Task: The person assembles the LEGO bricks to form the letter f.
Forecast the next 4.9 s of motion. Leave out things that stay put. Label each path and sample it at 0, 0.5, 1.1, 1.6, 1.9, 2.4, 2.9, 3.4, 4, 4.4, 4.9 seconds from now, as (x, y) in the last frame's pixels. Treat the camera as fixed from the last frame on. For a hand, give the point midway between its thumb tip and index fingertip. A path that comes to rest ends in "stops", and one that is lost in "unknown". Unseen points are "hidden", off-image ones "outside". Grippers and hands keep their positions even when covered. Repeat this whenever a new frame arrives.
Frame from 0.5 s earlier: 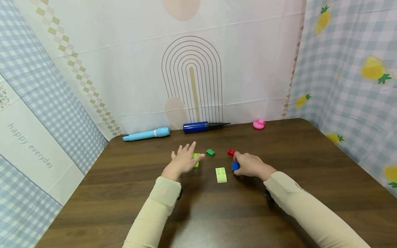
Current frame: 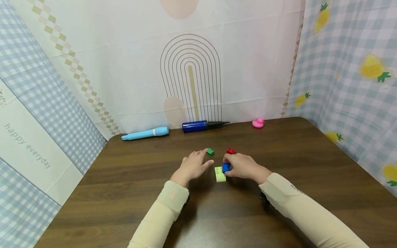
small blue brick: (226, 167) (212, 172) (210, 174) (209, 174) (210, 176) (209, 176) (210, 176) (210, 176) (212, 181) stops
small red brick: (231, 151) (231, 151) (231, 151) (231, 151) (230, 151) (229, 152) (229, 151) (222, 158) (211, 172) stops
left hand: (212, 154) (209, 162) (208, 166) (208, 167) (211, 174) (211, 177) stops
right hand: (226, 169) (212, 172) (209, 170) (208, 168) (217, 156) (231, 151) (230, 153) (223, 160) (212, 174) stops

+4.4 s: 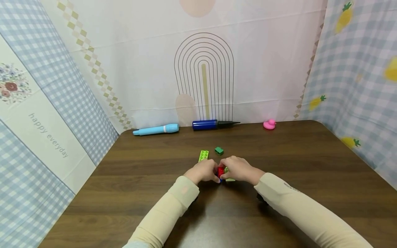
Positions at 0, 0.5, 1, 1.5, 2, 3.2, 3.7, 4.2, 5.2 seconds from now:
small red brick: (221, 172) (220, 171) (219, 172) (220, 172) (219, 172) (202, 173) (199, 174) (199, 173) (204, 177)
flat lime green plate: (203, 156) (203, 156) (203, 156) (203, 156) (203, 156) (203, 156) (203, 156) (207, 158) (210, 170)
left hand: (220, 179) (220, 179) (221, 179) (220, 179) (221, 176) (206, 178) (202, 178) (202, 179) (208, 177)
right hand: (222, 174) (222, 174) (221, 175) (222, 176) (230, 165) (222, 161) (205, 155) (212, 160) (212, 173)

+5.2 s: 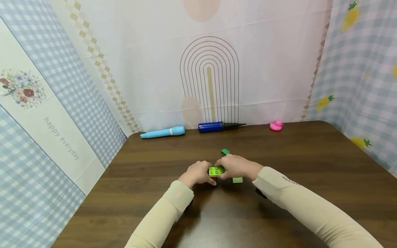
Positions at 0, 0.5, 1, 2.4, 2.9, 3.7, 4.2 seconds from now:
right hand: (219, 174) (217, 175) (218, 175) (236, 158) (233, 158) (226, 153) (232, 158)

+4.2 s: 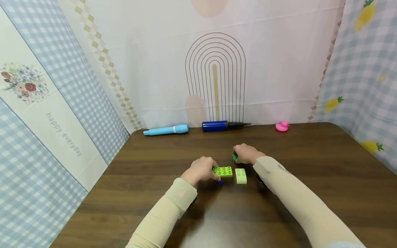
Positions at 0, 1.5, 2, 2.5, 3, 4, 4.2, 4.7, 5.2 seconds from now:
small dark green brick: (234, 157) (227, 163) (222, 166) stops
right hand: (236, 159) (228, 164) (222, 167) (220, 169) (220, 170) (220, 171) (220, 171) (234, 157) (242, 171)

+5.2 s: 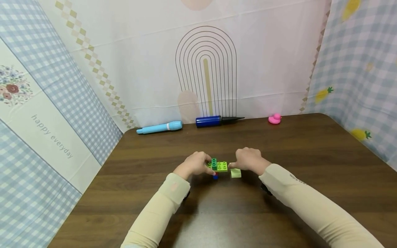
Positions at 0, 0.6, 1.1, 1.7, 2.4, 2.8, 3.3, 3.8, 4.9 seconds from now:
pale green curved brick: (236, 171) (234, 166) (236, 159) (233, 153) (224, 155) (219, 157) (216, 158) stops
right hand: (236, 166) (236, 168) (238, 160) (234, 152) (224, 156) (218, 157) (216, 161) (216, 162) (220, 163)

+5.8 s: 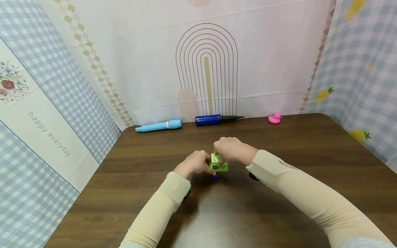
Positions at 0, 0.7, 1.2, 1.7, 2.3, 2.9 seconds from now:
small blue brick: (215, 177) (216, 178) (216, 177) (216, 177) (218, 177) (232, 173)
small red brick: (216, 174) (217, 174) (216, 174) (216, 174) (218, 174) (231, 167)
flat lime green plate: (219, 167) (219, 168) (218, 168) (218, 168) (219, 170) (235, 162)
small dark green brick: (215, 167) (215, 167) hidden hidden (220, 167) (231, 157)
pale green curved brick: (215, 158) (214, 159) (214, 158) (215, 158) (220, 158) (236, 151)
left hand: (215, 170) (216, 169) (217, 163) (217, 163) (219, 162) (229, 162)
right hand: (220, 163) (219, 161) (218, 161) (219, 162) (222, 162) (239, 157)

